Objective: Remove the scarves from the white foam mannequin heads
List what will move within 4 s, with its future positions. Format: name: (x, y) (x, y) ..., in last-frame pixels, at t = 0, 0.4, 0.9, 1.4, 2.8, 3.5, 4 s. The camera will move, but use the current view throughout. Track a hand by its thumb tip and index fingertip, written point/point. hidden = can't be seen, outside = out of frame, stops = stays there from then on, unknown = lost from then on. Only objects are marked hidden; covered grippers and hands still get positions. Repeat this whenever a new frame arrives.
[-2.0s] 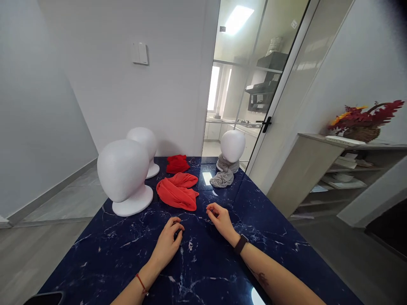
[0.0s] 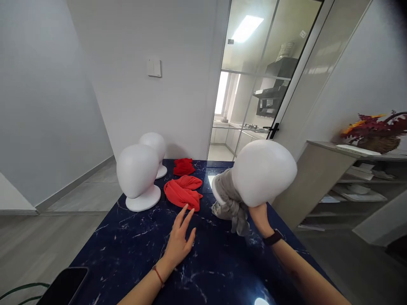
white foam mannequin head: (258, 175) (216, 193) (207, 194) stops
knotted gray scarf: (233, 203) (199, 244) (196, 255) (198, 258) (189, 231) (180, 233) (183, 242)
left hand: (192, 229)/(194, 211) (183, 227)/(190, 214) (185, 230)/(190, 225) (187, 233)/(195, 227) (183, 224)/(188, 222) (205, 265)/(203, 263) (192, 236)/(199, 231)
right hand: (246, 198)/(244, 197) (217, 221)/(214, 215) (211, 234)/(205, 227) (206, 237)/(194, 233) (216, 224)/(212, 210) (226, 225)/(217, 219) (225, 217)/(218, 212)

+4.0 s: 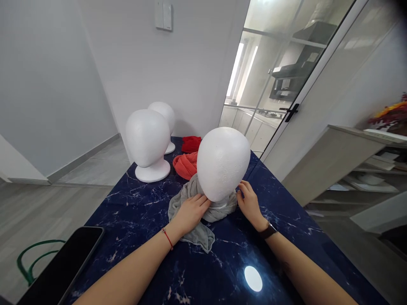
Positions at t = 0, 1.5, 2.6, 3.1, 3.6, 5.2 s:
white foam mannequin head: (223, 167) (223, 167) (252, 162) (345, 158) (322, 159) (122, 188)
knotted gray scarf: (195, 212) (198, 214) (202, 208) (216, 193) (216, 207) (236, 210)
left hand: (206, 207)/(212, 203) (190, 198)/(186, 189) (187, 197)/(198, 180) (196, 213)/(199, 220) (181, 190)/(183, 189) (209, 218)/(212, 212)
right hand: (239, 192)/(232, 186) (228, 198)/(227, 203) (225, 191)/(235, 178) (279, 180)/(283, 171) (285, 181)/(283, 172) (144, 234)/(163, 184)

